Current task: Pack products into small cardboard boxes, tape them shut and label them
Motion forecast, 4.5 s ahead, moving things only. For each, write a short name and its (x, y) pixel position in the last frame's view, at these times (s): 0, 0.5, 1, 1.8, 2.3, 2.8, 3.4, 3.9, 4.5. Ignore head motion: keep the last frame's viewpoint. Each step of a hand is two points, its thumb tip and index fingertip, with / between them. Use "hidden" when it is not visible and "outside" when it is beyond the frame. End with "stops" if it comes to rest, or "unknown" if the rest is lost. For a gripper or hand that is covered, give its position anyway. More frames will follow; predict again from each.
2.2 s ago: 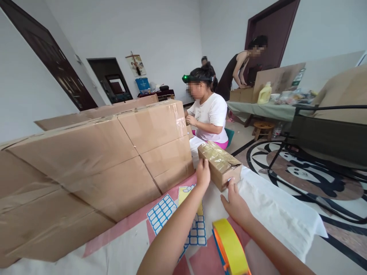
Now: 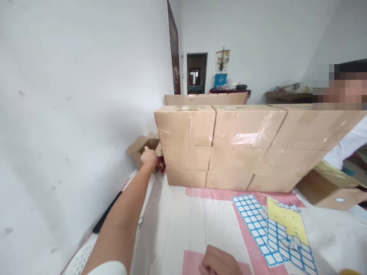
small cardboard box with tape-covered flaps: (144, 151) (122, 192) (225, 261) (221, 271) outside outside outside (229, 269) (229, 273)
red snack packet: (161, 163) (142, 240) outside outside outside stops
tape dispenser with yellow roll: (350, 272) (350, 272) (350, 272) (350, 272) (350, 272) (350, 272) (350, 272) outside outside
left hand: (158, 155)/(153, 153) (100, 232)/(101, 235) outside outside outside/(200, 243) (195, 263)/(192, 227) (207, 254)/(205, 245) (208, 248)/(195, 243) (203, 245)/(195, 228)

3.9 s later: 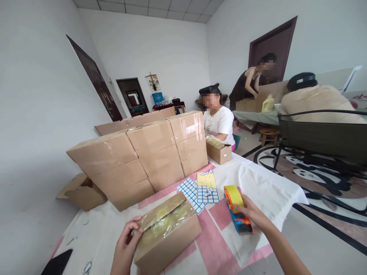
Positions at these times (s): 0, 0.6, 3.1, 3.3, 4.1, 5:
small cardboard box with tape-covered flaps: (166, 231) (166, 233) (164, 239) (164, 239) (164, 239) (165, 229)
tape dispenser with yellow roll: (237, 208) (237, 212) outside outside (224, 196) (224, 196)
strip of clear tape: hidden hidden outside outside (194, 267) (171, 219)
left hand: (142, 226)/(137, 232) (137, 227)/(134, 223) outside/(214, 261) outside/(230, 261) (188, 256)/(197, 252) (178, 251)/(171, 225)
right hand: (233, 204)/(228, 195) (239, 201)/(232, 201) outside outside (223, 197)/(226, 185) (168, 212)/(170, 213)

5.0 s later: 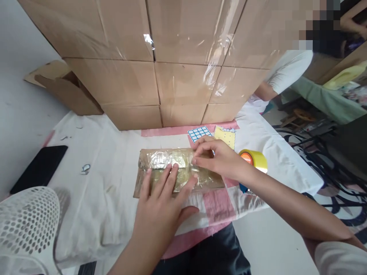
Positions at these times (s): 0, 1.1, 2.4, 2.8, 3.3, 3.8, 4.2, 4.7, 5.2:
strip of clear tape: (194, 170) (233, 195) (195, 206) (187, 208) (188, 208) (191, 212) (190, 215) (194, 223) (192, 220)
right hand: (191, 160)/(193, 162) (255, 195)/(246, 201) (203, 200)/(199, 202) (194, 192)/(194, 197) (199, 198)/(188, 186) (193, 207)/(205, 216) (202, 215)/(212, 222) (195, 218)/(206, 221) (201, 212)/(209, 221)

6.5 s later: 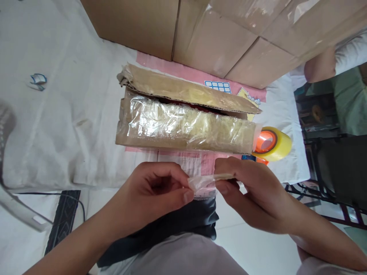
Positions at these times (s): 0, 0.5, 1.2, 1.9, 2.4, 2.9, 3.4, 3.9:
small cardboard box with tape-covered flaps: (186, 115) (186, 115) (186, 115) (186, 115) (186, 115) (186, 115) (194, 118) (187, 127)
strip of clear tape: (206, 182) (202, 173) (212, 174) (213, 176) (213, 178) hidden (245, 102) (214, 106)
left hand: (194, 192)/(187, 197) (170, 176)/(168, 187) (196, 189)/(198, 190) (194, 190)/(193, 189) (193, 192)/(190, 193) (178, 180)/(188, 174) (209, 156)/(228, 120) (201, 155)/(221, 142)
right hand: (216, 184)/(220, 191) (231, 177)/(245, 190) (225, 184)/(233, 197) (228, 186)/(225, 167) (233, 164)/(234, 182) (361, 186)/(329, 165) (260, 99)/(262, 110) (228, 109)/(235, 110)

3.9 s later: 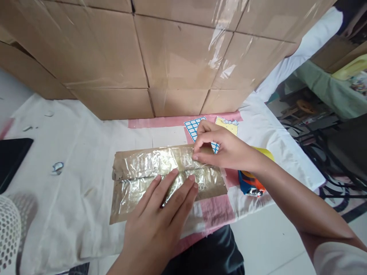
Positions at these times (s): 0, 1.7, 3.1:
small cardboard box with tape-covered flaps: (167, 180) (232, 183) (232, 183)
yellow label backing sheet: (227, 125) (258, 127) hidden
left hand: (184, 202)/(197, 185) (224, 152)/(216, 145) (226, 118)/(216, 125)
right hand: (194, 158)/(199, 157) (253, 122)/(250, 114) unknown

